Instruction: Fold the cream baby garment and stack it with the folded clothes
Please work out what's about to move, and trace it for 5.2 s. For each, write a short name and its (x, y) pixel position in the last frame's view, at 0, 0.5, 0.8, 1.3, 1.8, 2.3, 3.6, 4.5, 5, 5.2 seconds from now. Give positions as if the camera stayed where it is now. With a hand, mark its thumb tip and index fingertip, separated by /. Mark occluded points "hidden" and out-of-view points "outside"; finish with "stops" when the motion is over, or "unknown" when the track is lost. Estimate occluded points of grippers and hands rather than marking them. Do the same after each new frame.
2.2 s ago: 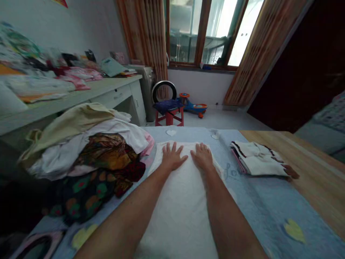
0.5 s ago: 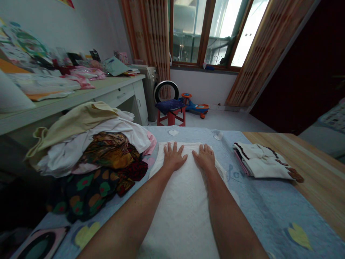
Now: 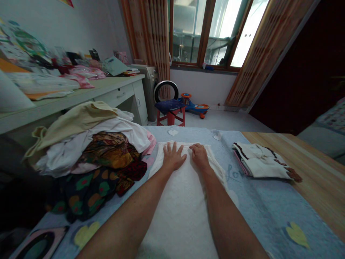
left hand: (186, 155)/(182, 145) (186, 155)/(182, 145) (186, 155)/(182, 145) (182, 152)/(177, 144) (182, 152)/(174, 145) (182, 153)/(175, 145) stops
right hand: (194, 151)/(189, 148) (192, 152)/(192, 149) (192, 152)/(194, 148) (194, 151)/(202, 145) (195, 151)/(204, 145) (205, 152)/(205, 147) (194, 152)/(203, 146) (202, 155)/(202, 151) (208, 159)/(205, 155) (193, 165)/(194, 157)

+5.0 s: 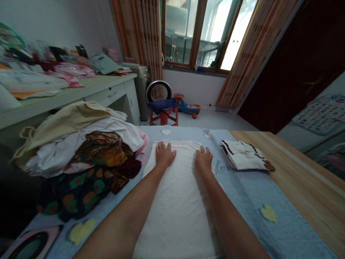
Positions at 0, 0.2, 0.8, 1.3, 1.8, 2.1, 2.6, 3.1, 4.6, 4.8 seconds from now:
left hand: (174, 151)/(169, 144) (175, 150)/(170, 144) (174, 153)/(175, 151) (171, 168)/(168, 157) (172, 170)/(169, 157) (173, 170)/(171, 159) (172, 171)/(172, 161) (172, 170)/(171, 160) (166, 194)/(168, 178) (166, 194)/(169, 178)
right hand: (199, 156)/(196, 152) (185, 162)/(186, 155) (189, 162)/(195, 154) (190, 162)/(196, 155) (196, 161)/(199, 156) (199, 161)/(198, 156) (185, 171)/(187, 161) (193, 171)/(197, 162) (176, 188)/(178, 174) (183, 188)/(187, 173)

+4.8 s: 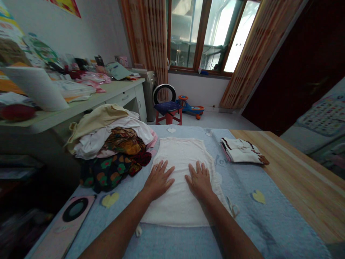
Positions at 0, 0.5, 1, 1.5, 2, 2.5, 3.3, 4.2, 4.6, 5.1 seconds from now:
left hand: (172, 180)/(174, 167) (172, 180)/(174, 169) (178, 184)/(180, 172) (183, 192)/(184, 175) (182, 190)/(183, 174) (184, 196)/(186, 178) (181, 190)/(179, 174) (191, 212)/(193, 191) stops
right hand: (186, 176)/(190, 165) (195, 178)/(203, 168) (191, 178)/(190, 171) (189, 180)/(190, 170) (195, 186)/(195, 174) (196, 183)/(198, 172) (201, 181)/(202, 173) (200, 196)/(201, 182) (202, 200)/(196, 194) (211, 203)/(210, 190)

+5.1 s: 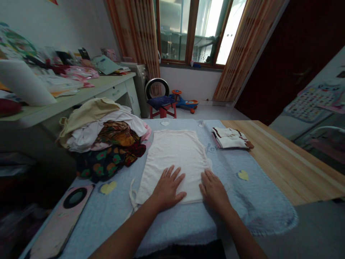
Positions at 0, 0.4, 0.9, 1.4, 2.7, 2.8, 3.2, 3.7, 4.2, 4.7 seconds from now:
right hand: (202, 184)/(202, 173) (189, 174)/(192, 163) (192, 173)/(197, 163) stops

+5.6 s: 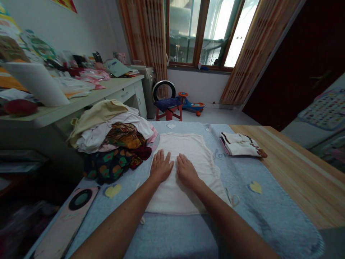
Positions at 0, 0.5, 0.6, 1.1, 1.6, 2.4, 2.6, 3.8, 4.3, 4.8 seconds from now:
right hand: (179, 168)/(177, 158) (190, 164)/(193, 155) (193, 162)/(198, 154) (195, 161)/(200, 153) (194, 163)/(196, 154) (196, 171)/(196, 162) (187, 179)/(186, 167) (196, 181)/(196, 169) (194, 186)/(197, 172) (198, 185)/(197, 172)

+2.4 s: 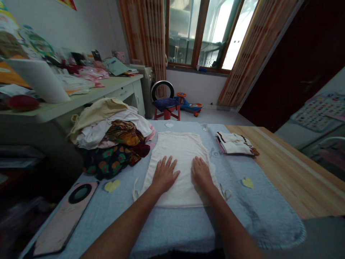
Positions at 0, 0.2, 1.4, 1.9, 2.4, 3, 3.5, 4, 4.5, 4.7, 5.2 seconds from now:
left hand: (178, 171)/(177, 161) (177, 170)/(177, 161) (180, 190)/(181, 173) unknown
right hand: (192, 168)/(192, 159) (184, 175)/(183, 164) (192, 177)/(192, 166) (190, 182)/(193, 169) (194, 181)/(193, 168) (194, 189)/(200, 175) (193, 190)/(199, 175) (194, 189)/(200, 175) (199, 187)/(197, 177) (192, 191)/(187, 179) (197, 193)/(202, 179)

